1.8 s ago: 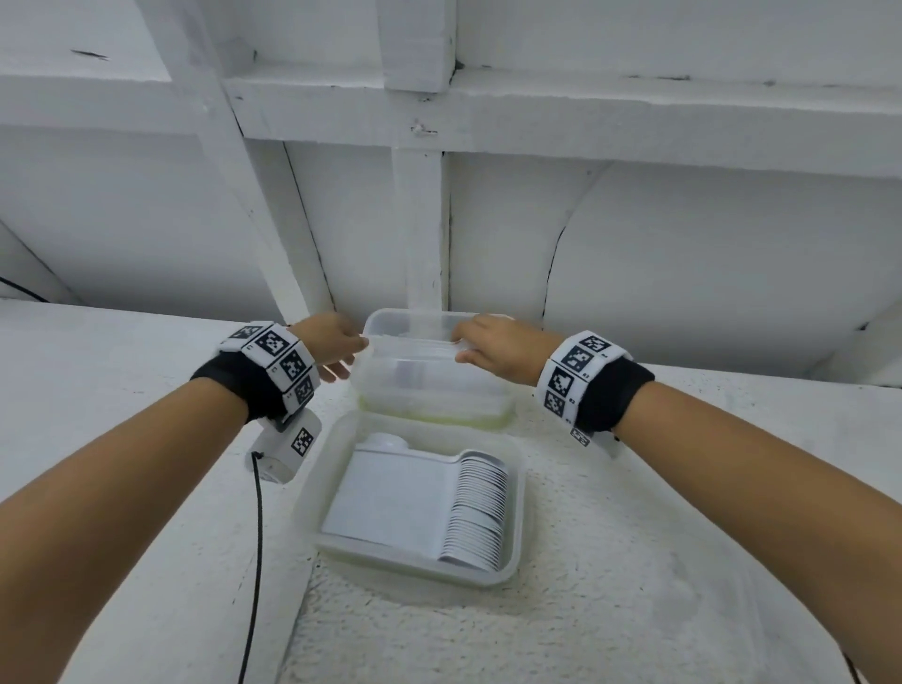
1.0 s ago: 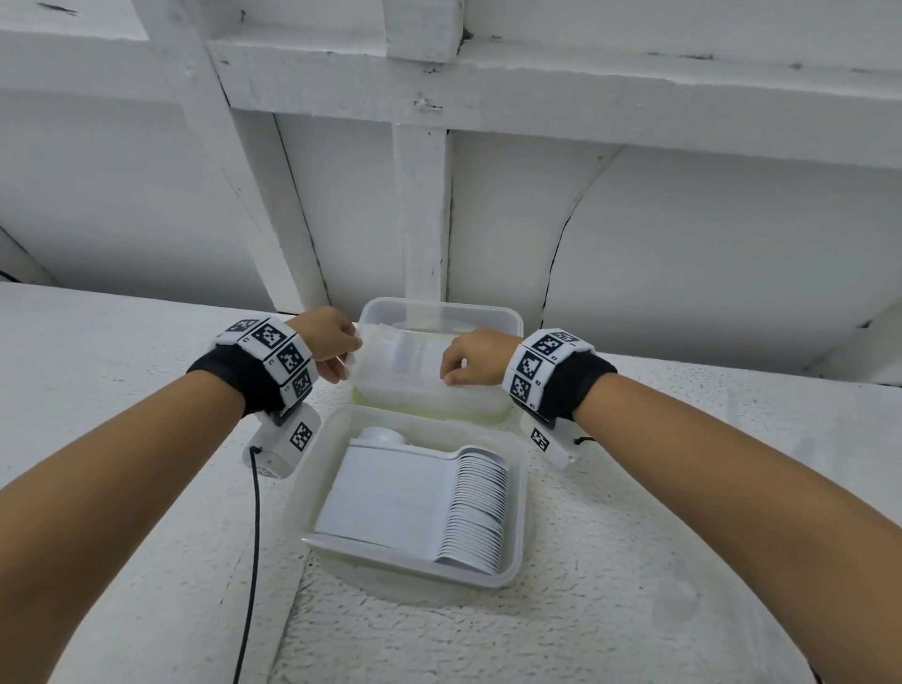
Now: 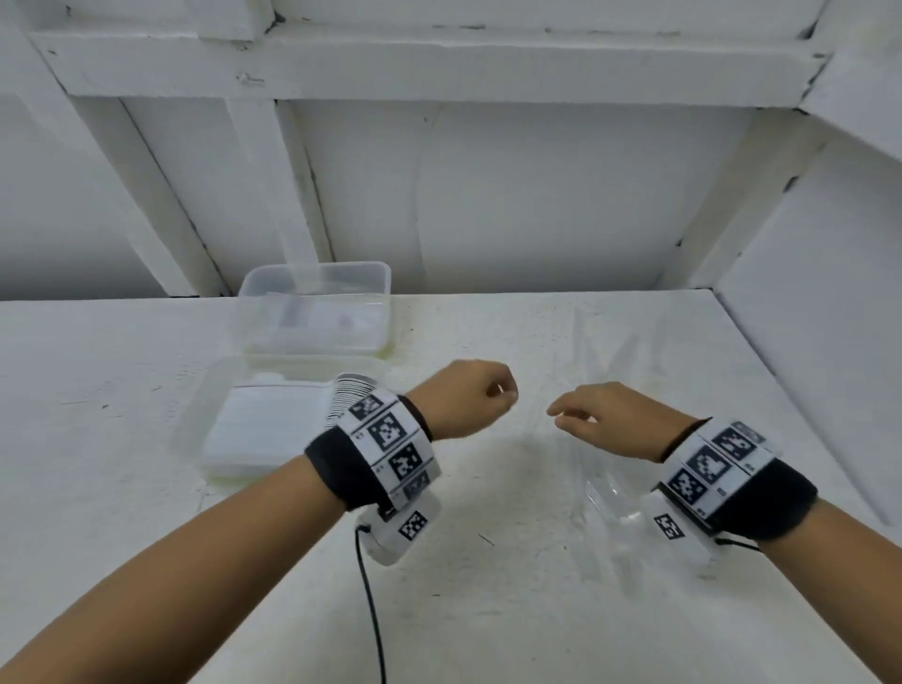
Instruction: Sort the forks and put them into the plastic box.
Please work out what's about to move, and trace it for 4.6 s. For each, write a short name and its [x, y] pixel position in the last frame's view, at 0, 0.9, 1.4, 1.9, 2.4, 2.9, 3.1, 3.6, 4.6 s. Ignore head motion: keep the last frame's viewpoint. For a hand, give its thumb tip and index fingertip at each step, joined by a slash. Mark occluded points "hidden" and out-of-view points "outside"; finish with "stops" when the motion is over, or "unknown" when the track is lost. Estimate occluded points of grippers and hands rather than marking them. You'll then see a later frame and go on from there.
bunch of clear plastic forks: hidden [486, 377] [489, 391] [542, 457] [544, 482] [497, 434] [486, 412] [540, 392] [464, 371]
few clear plastic forks: hidden hidden hidden [613, 358] [612, 351] [577, 456] [573, 461] [624, 335] [581, 498]
left hand: [517, 392]/[513, 397] [485, 331]/[486, 341] [501, 385]/[515, 384] [553, 465]/[560, 457] [551, 484]/[542, 487] [494, 449]/[510, 457] [484, 428]/[500, 433] [560, 410]/[546, 404] [485, 393]/[463, 390]
right hand: [556, 418]/[546, 413] [581, 509]/[566, 448] [575, 448]/[566, 411] [604, 345]/[601, 344] [594, 361]/[591, 349] [567, 471]/[545, 466] [557, 466]/[543, 462] [623, 322]/[613, 328] [577, 499]/[553, 486]

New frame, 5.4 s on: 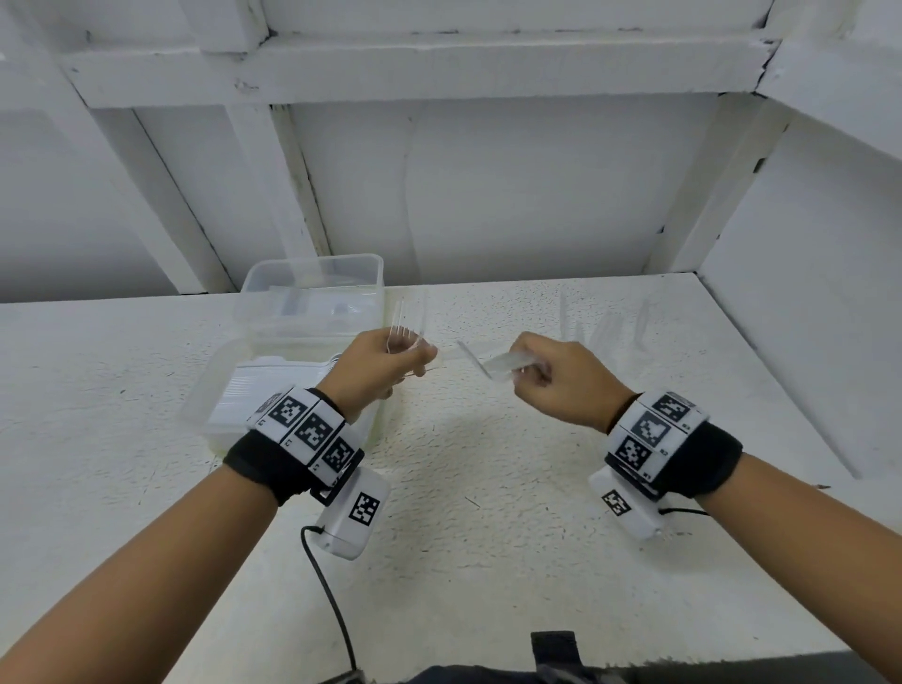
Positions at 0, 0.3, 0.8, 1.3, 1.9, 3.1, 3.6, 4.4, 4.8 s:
bunch of clear plastic forks: [404, 336] [405, 345] [398, 357] [417, 345] [395, 354] [424, 344] [422, 355] [413, 343] [403, 333]
few clear plastic forks: [505, 364] [472, 341] [467, 359] [452, 344] [453, 344] hidden hidden hidden hidden
left hand: [434, 345]/[427, 357] [437, 356]/[426, 366] [407, 315]/[420, 348] [400, 318]/[437, 322] [395, 317]/[417, 332] [419, 317]/[447, 336] [419, 321]/[446, 337] [404, 314]/[435, 326] [423, 332]/[448, 350]
right hand: [513, 372]/[513, 373] [472, 345]/[464, 345] [442, 361]/[436, 367] [423, 333]/[426, 332] [431, 338]/[433, 335] [442, 342]/[441, 336] [434, 347]/[424, 337] [419, 358]/[421, 341] [414, 354]/[420, 352]

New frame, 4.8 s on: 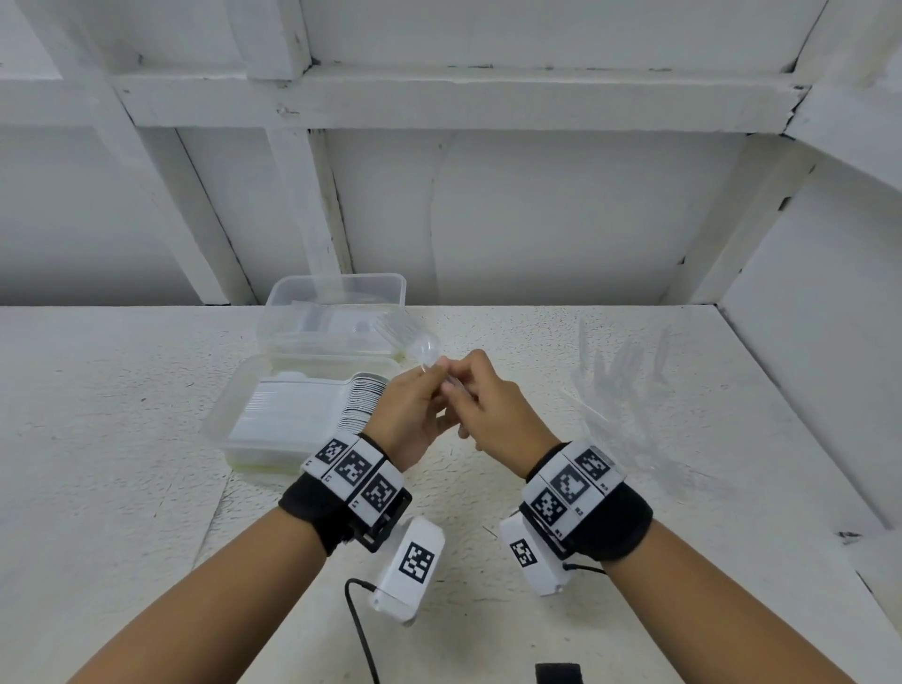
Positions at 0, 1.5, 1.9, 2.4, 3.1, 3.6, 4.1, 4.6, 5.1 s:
bunch of clear plastic forks: [430, 358] [316, 288] [309, 310] [305, 316] [315, 313] hidden hidden hidden hidden
left hand: [449, 357]/[474, 376] [264, 290]/[254, 289] [267, 307]/[270, 318] [268, 306]/[271, 313] [260, 289]/[259, 296] [463, 313]/[475, 318] [575, 439]/[587, 421] [594, 459]/[605, 444] [557, 443]/[551, 439]
right hand: [441, 380]/[446, 377] [348, 290]/[347, 283] [346, 319]/[348, 314] [335, 323]/[335, 320] [348, 284]/[344, 287] [512, 353]/[502, 356] [611, 443]/[598, 423] [618, 438]/[619, 437] [660, 343]/[665, 350]

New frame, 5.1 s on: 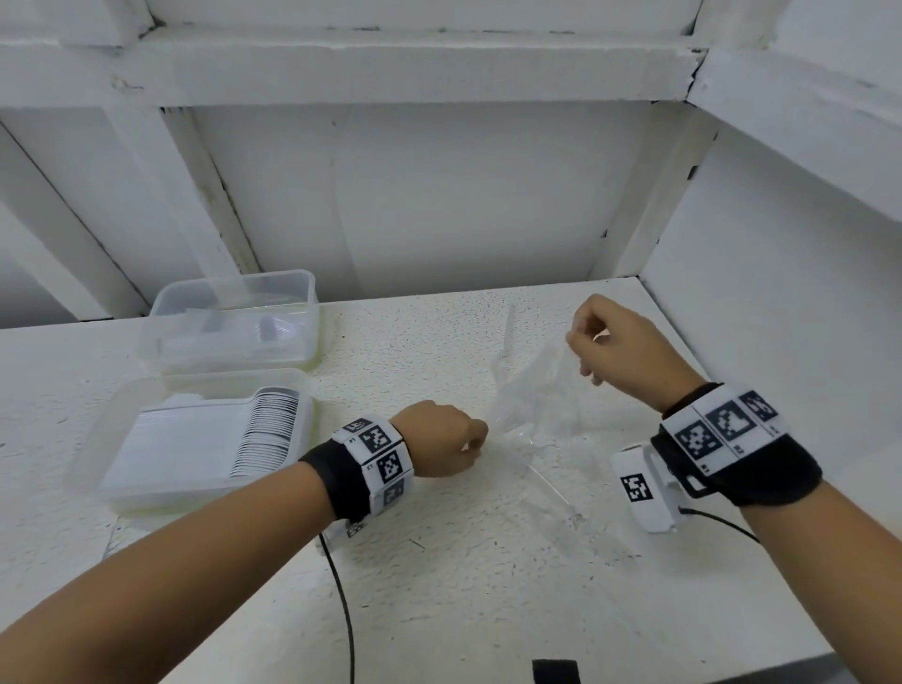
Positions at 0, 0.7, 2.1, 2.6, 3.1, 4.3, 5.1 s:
bunch of clear plastic forks: hidden hidden hidden [410, 403] [482, 402] [393, 403] [364, 368]
few clear plastic forks: hidden hidden [540, 411] [538, 331] [579, 315] [504, 378] [414, 330]
left hand: [481, 440]/[477, 435] [472, 437]/[473, 435] [484, 497]/[480, 482] [398, 421]/[413, 419] [492, 416]/[476, 416] [407, 411]/[392, 433] [363, 370]/[378, 393]
right hand: [573, 330]/[577, 338] [553, 424]/[550, 423] [537, 411]/[524, 396] [515, 336]/[505, 353] [559, 328]/[559, 345] [497, 391]/[509, 387] [396, 365]/[397, 369]

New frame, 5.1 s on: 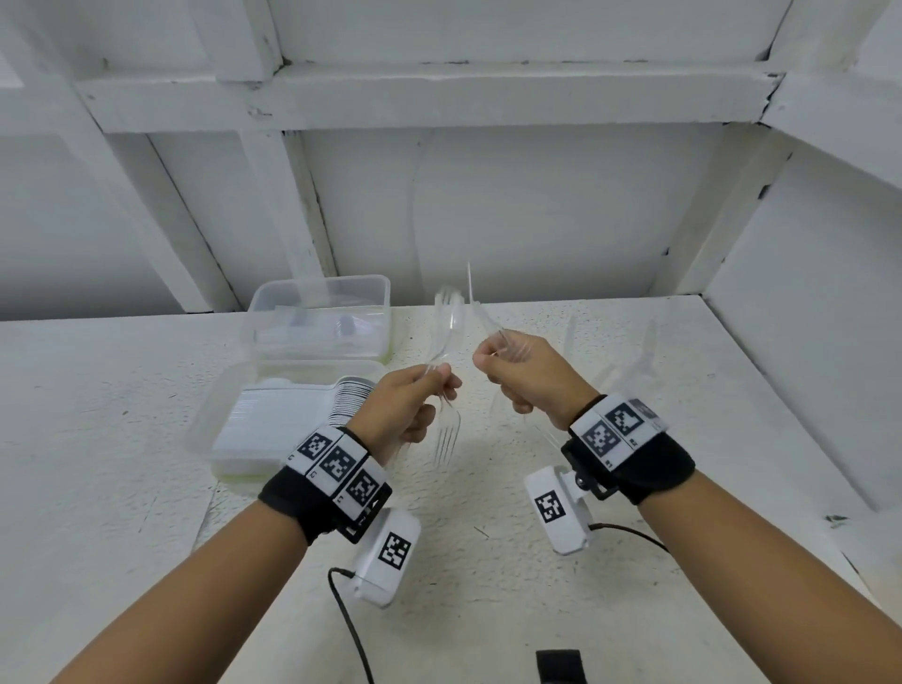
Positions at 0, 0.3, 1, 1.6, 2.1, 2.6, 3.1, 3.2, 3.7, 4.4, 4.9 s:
bunch of clear plastic forks: [444, 360] [413, 351] [446, 355] [420, 342] [426, 328] [424, 307] [384, 306] [387, 305] [373, 308] [345, 308] [422, 319]
few clear plastic forks: [493, 327] [446, 387] [500, 305] [519, 303] [494, 316] [466, 338] [464, 345] [468, 347] [464, 340] [525, 321] [512, 320]
left hand: [443, 362]/[456, 384] [427, 354]/[437, 372] [440, 350]/[456, 375] [451, 357]/[450, 359] [449, 339]/[454, 347] [456, 330]/[452, 338] [424, 330]/[423, 330] [424, 330]/[425, 331] [407, 331]/[407, 330] [380, 326]/[375, 328] [414, 333]/[423, 350]
right hand: [475, 358]/[476, 362] [449, 415]/[432, 391] [475, 317]/[476, 326] [511, 303]/[506, 328] [478, 330]/[493, 350] [457, 354]/[464, 370] [461, 359]/[454, 366] [463, 364]/[463, 380] [472, 351]/[450, 331] [493, 337]/[492, 337] [498, 350]/[501, 358]

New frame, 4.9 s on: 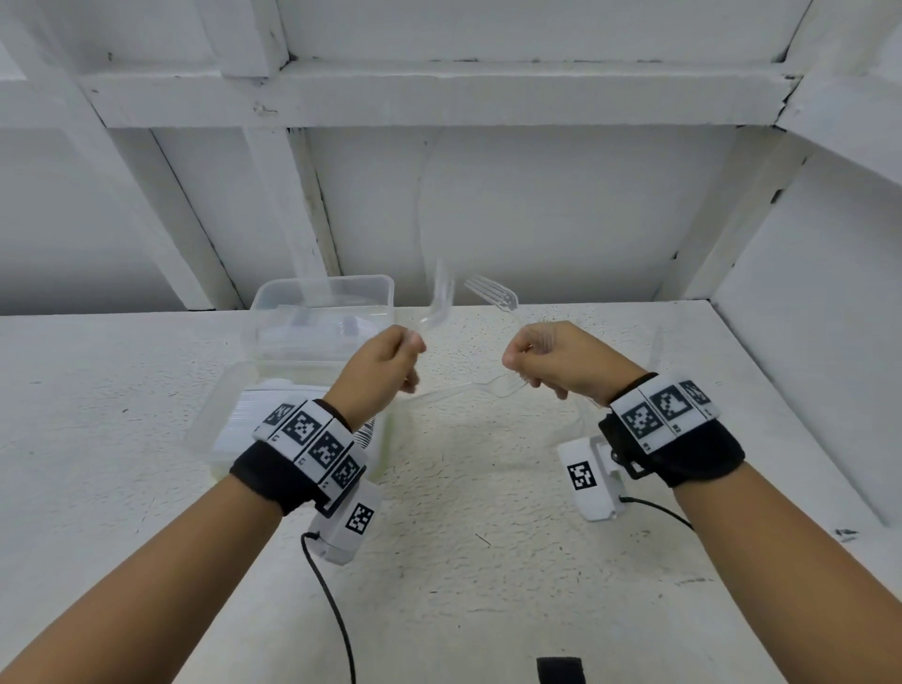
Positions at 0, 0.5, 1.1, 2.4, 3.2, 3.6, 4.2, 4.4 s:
bunch of clear plastic forks: [427, 322] [480, 368] [461, 387] [452, 388] [394, 386] [449, 401] [458, 411] [457, 415]
few clear plastic forks: [519, 324] [526, 305] [514, 314] hidden [509, 407] [481, 359] hidden hidden
left hand: [419, 336]/[428, 354] [468, 371]/[471, 391] [472, 387]/[481, 407] [462, 375]/[471, 382] [405, 359]/[412, 353] [466, 384]/[479, 388] [469, 376]/[493, 389] [478, 392]/[487, 408]
right hand: [504, 355]/[507, 363] [517, 318]/[512, 336] [494, 318]/[481, 326] [461, 388]/[466, 388] [481, 313]/[502, 347] [493, 278]/[483, 311] [476, 306]/[464, 321] [473, 302]/[462, 314]

